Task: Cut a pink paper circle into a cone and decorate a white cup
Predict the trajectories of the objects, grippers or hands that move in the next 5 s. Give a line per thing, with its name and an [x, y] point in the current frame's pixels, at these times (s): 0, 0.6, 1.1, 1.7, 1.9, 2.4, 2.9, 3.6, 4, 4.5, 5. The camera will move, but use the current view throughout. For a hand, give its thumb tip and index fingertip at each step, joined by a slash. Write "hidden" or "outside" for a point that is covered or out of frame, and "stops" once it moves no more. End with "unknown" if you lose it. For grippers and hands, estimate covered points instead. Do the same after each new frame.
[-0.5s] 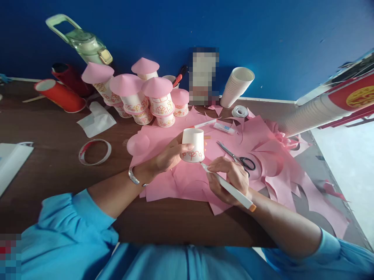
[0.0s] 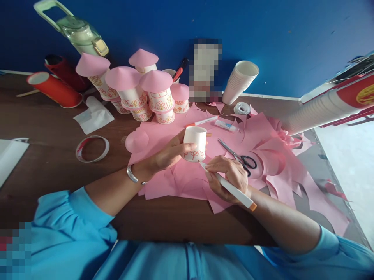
white marker with orange end: [228, 187] [225, 186] [221, 186] [223, 184] [225, 189] [227, 184] [222, 186] [222, 185] [220, 185] [224, 188] [226, 182]
left hand: [198, 145]/[207, 138] [199, 146]/[206, 131] [199, 145]/[207, 136] [199, 145]/[205, 131] [197, 144]/[204, 134] [197, 142]/[206, 131] [198, 143]/[204, 130] [198, 143]/[202, 129] [199, 147]/[203, 131] [192, 137]/[204, 130] [191, 135]/[204, 132]

